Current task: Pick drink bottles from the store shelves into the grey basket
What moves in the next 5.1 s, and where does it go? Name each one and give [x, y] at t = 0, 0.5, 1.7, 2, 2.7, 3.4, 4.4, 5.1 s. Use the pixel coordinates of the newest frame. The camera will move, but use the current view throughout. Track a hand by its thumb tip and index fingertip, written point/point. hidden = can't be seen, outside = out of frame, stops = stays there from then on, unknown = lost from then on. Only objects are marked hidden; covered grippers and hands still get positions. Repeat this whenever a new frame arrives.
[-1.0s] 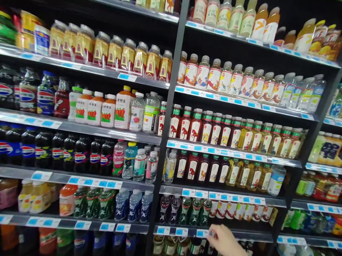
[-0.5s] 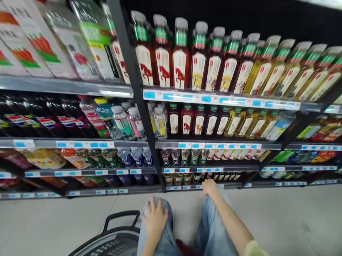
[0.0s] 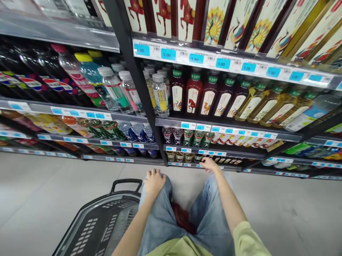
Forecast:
green drink bottle with white cap: [207, 139] [207, 139] [209, 140] [207, 144] [202, 152] [198, 154] [180, 170] [178, 165]
left hand: [162, 175]/[159, 173] [162, 175]/[160, 174] [162, 176]/[161, 175] [161, 177]/[161, 176] [160, 178]/[159, 176] [162, 176]/[161, 174] [177, 189]/[173, 173] [173, 180]/[172, 165]
right hand: [201, 163]/[202, 162] [207, 149]/[212, 144] [205, 139]/[214, 133] unknown

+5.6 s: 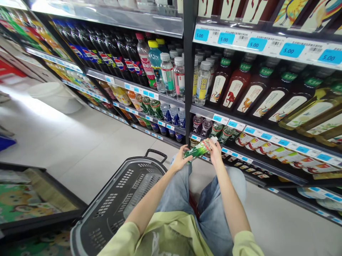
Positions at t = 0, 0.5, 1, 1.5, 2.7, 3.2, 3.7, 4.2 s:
green drink bottle with white cap: [199, 149] [204, 155] [200, 149] [197, 150] [187, 171] [162, 177] [140, 190] [160, 186]
left hand: [191, 156]/[188, 145] [194, 165]/[195, 152] [192, 160]/[190, 146] [189, 159]/[183, 147] [193, 177]/[189, 161] [150, 173]/[144, 175] [143, 190]/[141, 189] [160, 189]/[159, 186]
right hand: [209, 140]/[211, 139] [205, 144]/[209, 143] [210, 139]/[214, 137] [208, 139]/[212, 140] [180, 169]/[188, 155] [173, 181]/[170, 165] [175, 174]/[173, 171] [176, 172]/[173, 171]

